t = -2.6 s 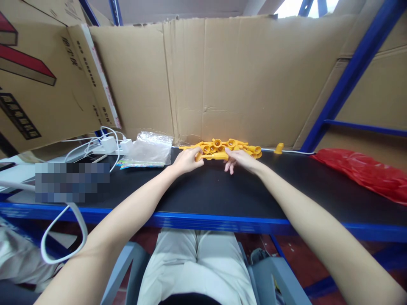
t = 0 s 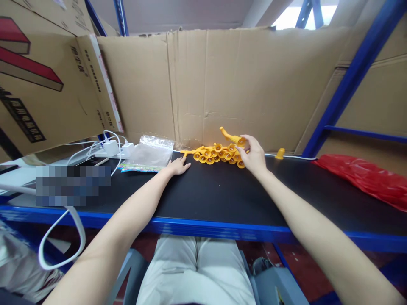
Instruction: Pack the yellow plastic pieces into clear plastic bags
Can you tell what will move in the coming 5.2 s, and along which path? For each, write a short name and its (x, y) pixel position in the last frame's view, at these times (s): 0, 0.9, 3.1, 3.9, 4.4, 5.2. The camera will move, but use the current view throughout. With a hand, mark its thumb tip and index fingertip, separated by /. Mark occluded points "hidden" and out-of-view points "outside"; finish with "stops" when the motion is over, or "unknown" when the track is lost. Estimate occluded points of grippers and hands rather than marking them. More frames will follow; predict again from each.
yellow plastic corkscrew: (234, 139) (223, 147) hidden hidden hidden hidden
yellow corkscrew T-handle: (186, 153) (184, 156) (192, 164) (198, 167) (199, 165) (201, 162)
yellow plastic corkscrew sleeve: (280, 153) (280, 153) (280, 155) (269, 143) (221, 165) (221, 161)
left hand: (191, 164)/(187, 157) (194, 165)/(193, 167) (193, 166)/(189, 164) (194, 171)/(193, 167) (194, 169)/(194, 164) (198, 166)/(198, 164)
right hand: (239, 147)/(240, 137) (222, 149)/(222, 145) (271, 160)/(275, 158) (266, 147)/(267, 143) (228, 170)/(223, 163) (225, 165)/(220, 156)

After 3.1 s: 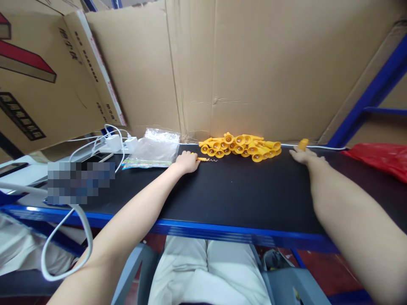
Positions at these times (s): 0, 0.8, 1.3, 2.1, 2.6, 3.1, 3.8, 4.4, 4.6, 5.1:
yellow corkscrew T-handle: (200, 159) (207, 162) (207, 160) (209, 156) stops
yellow plastic corkscrew sleeve: (303, 145) (292, 131) (234, 159) (234, 155) (232, 156) stops
left hand: (201, 161)/(196, 159) (202, 166)/(201, 161) (202, 163)/(202, 158) (207, 161)/(207, 159) (208, 162)/(208, 159) (208, 160)/(209, 155) (210, 160)/(209, 153) (215, 159)/(209, 153) stops
right hand: (289, 151)/(294, 148) (287, 137)/(288, 131) (241, 164)/(235, 157) (239, 160)/(232, 149) (236, 156)/(233, 148) (237, 156)/(237, 155) (235, 157)/(231, 150) (235, 151)/(232, 156) (236, 160)/(232, 152) (235, 153)/(237, 160)

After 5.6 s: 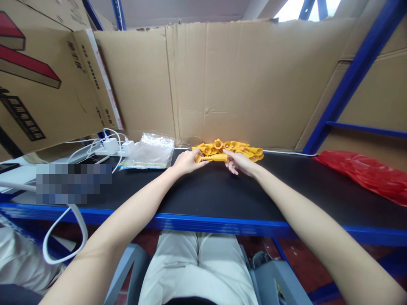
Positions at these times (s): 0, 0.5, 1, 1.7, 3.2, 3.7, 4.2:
yellow corkscrew T-handle: (203, 158) (204, 157) (206, 156) (236, 127) (241, 144) hidden hidden
yellow plastic corkscrew sleeve: (219, 158) (221, 157) (222, 156) (250, 138) (248, 150) hidden hidden
pile of yellow plastic corkscrews: (228, 149) (228, 149) (228, 149) (228, 149) (230, 151) (236, 151) (239, 151)
left hand: (208, 163)/(201, 155) (208, 161)/(202, 154) (209, 161)/(202, 153) (209, 162)/(212, 147) (203, 145)/(207, 148) (211, 145)/(211, 146) unknown
right hand: (223, 150)/(227, 164) (224, 150)/(230, 161) (225, 151)/(232, 161) (257, 135)/(251, 145) (238, 157)/(242, 146) (243, 154)/(247, 146) (249, 149)/(251, 144)

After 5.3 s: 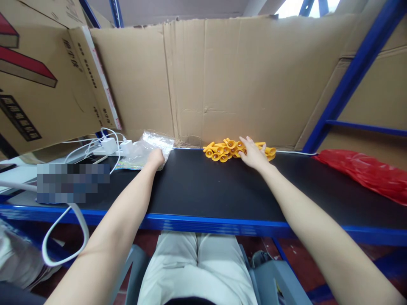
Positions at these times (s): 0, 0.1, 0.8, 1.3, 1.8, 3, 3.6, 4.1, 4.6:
yellow plastic corkscrew: hidden hidden hidden (243, 146) (232, 137) (212, 165) (211, 164) (200, 167) (199, 166)
clear plastic bag with colorful header: (145, 152) (145, 152) (147, 150) (175, 129) (182, 156) (176, 156) (175, 157) (178, 165) (178, 162)
left hand: (162, 158)/(162, 156) (163, 158)/(162, 156) (167, 154)/(165, 154) (179, 142)/(182, 140) (174, 165)/(180, 166) (197, 161)/(191, 163) (201, 163)/(199, 165) (192, 150)/(186, 151) (158, 154)/(159, 152)
right hand: (240, 152)/(241, 138) (240, 152)/(240, 139) (240, 148)/(242, 143) (240, 147)/(243, 142) (236, 142)/(239, 136) (223, 171)/(221, 164) (218, 170)/(216, 162) (209, 172)/(207, 166) (209, 171)/(207, 165)

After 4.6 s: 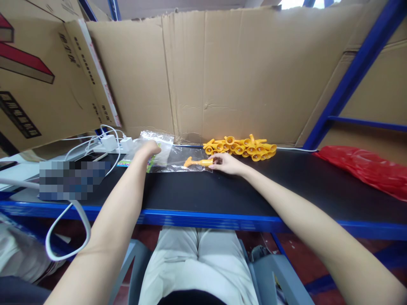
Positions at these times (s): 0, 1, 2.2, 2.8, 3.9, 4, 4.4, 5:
yellow plastic corkscrew: (200, 163) (192, 155) (191, 163) (176, 162) stops
clear plastic bag with colorful header: (179, 159) (194, 149) (204, 160) (189, 158) (188, 159) (188, 159) (188, 157) (189, 162)
yellow plastic corkscrew: hidden hidden hidden (228, 143) (228, 142) (228, 142) (225, 140) (204, 160)
left hand: (158, 151)/(159, 149) (168, 141)/(171, 132) (188, 154)/(188, 147) (171, 154)/(173, 149) stops
right hand: (210, 167)/(207, 161) (204, 164)/(201, 155) (205, 170)/(203, 162) (223, 149)/(221, 148) (221, 153)/(219, 148) (223, 152)/(220, 147) (237, 144)/(234, 138) (214, 162)/(215, 156)

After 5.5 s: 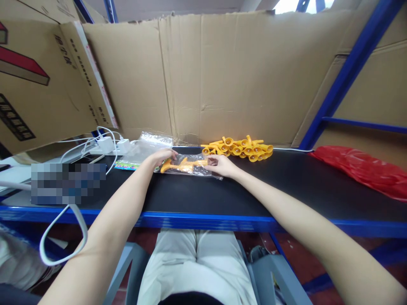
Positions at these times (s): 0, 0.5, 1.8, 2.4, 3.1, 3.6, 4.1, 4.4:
clear plastic bag with colorful header: (189, 165) (194, 165) (199, 166) (198, 166) (197, 161) stops
yellow plastic corkscrew: (212, 147) (212, 147) (212, 147) (212, 147) (212, 147) (212, 147) (208, 147) (202, 142)
left hand: (176, 158)/(180, 155) (183, 154)/(184, 157) (184, 148)/(189, 152) (188, 151)/(190, 158) (187, 156)/(186, 152) stops
right hand: (206, 167)/(205, 159) (204, 168)/(202, 160) (203, 168)/(201, 161) (201, 170)/(199, 169) (223, 142)/(221, 144) (213, 143)/(210, 141) (205, 154)/(203, 153) (205, 139)/(204, 140)

